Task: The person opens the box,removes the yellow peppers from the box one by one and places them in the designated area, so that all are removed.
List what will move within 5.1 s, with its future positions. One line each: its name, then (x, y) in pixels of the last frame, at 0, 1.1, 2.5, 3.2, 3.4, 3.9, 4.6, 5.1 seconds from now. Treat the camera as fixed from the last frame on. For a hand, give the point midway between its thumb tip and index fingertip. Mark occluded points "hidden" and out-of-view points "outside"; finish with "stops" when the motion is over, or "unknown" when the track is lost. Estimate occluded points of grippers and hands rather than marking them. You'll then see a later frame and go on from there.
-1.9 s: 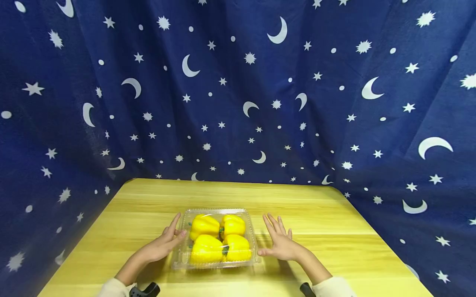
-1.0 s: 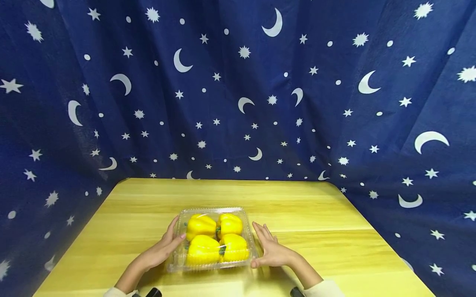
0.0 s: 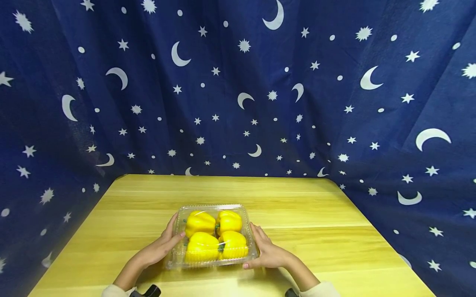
right hand: (252, 246) (253, 245) (254, 249) (255, 255) (256, 256) (257, 238) (257, 234) (256, 234)

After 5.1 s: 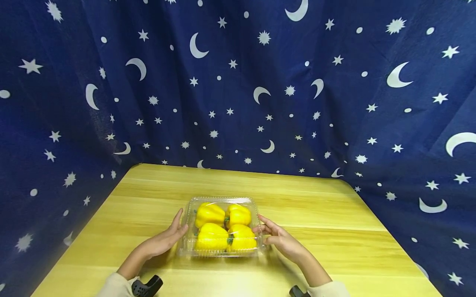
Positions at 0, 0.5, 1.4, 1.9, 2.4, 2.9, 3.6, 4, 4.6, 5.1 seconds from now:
clear plastic clamshell box: (223, 227) (223, 226) (221, 226) (221, 226) (221, 226) (222, 224) (222, 224) (224, 222) (224, 210) (225, 205)
left hand: (187, 220) (189, 239) (190, 238) (189, 238) (189, 237) (190, 240) (189, 241) (192, 241) stops
right hand: (266, 231) (266, 231) (264, 230) (264, 230) (263, 230) (264, 229) (265, 224) (268, 213) (273, 189) (266, 188)

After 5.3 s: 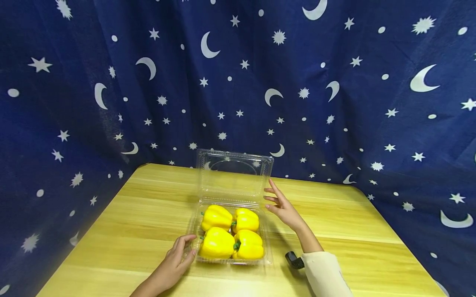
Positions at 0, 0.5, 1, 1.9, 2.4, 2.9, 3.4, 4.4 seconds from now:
right hand: (273, 193) (271, 190) (268, 189) (265, 193) (266, 195) (265, 196) (257, 213) (253, 220)

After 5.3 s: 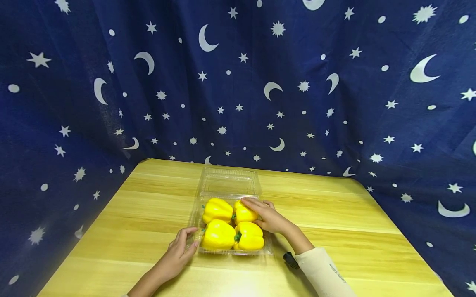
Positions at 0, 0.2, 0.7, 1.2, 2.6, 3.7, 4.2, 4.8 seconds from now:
yellow bell pepper: (246, 211) (247, 211) (248, 209) (251, 206) (278, 195) (281, 205) stops
right hand: (253, 213) (253, 214) (254, 211) (258, 208) (286, 198) (289, 206) (292, 206) (295, 205)

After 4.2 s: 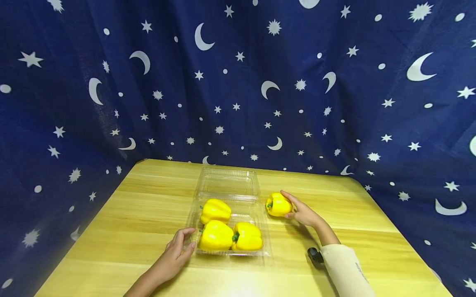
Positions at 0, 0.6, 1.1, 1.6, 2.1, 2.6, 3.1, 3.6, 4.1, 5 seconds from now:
right hand: (289, 205) (293, 204) (286, 201) (278, 202) (271, 207) (263, 217) (255, 231) (251, 235) (248, 234) (247, 234)

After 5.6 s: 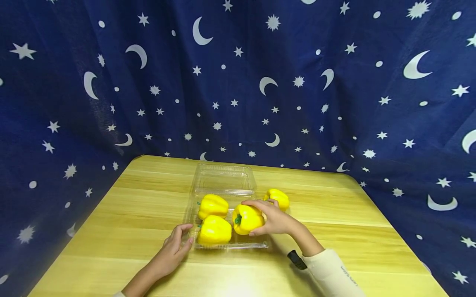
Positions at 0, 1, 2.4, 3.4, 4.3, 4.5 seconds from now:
yellow bell pepper: (248, 219) (291, 201) (302, 205) hidden (301, 206) (301, 206)
right hand: (251, 222) (294, 202) (307, 204) (287, 197) (218, 230) (216, 229)

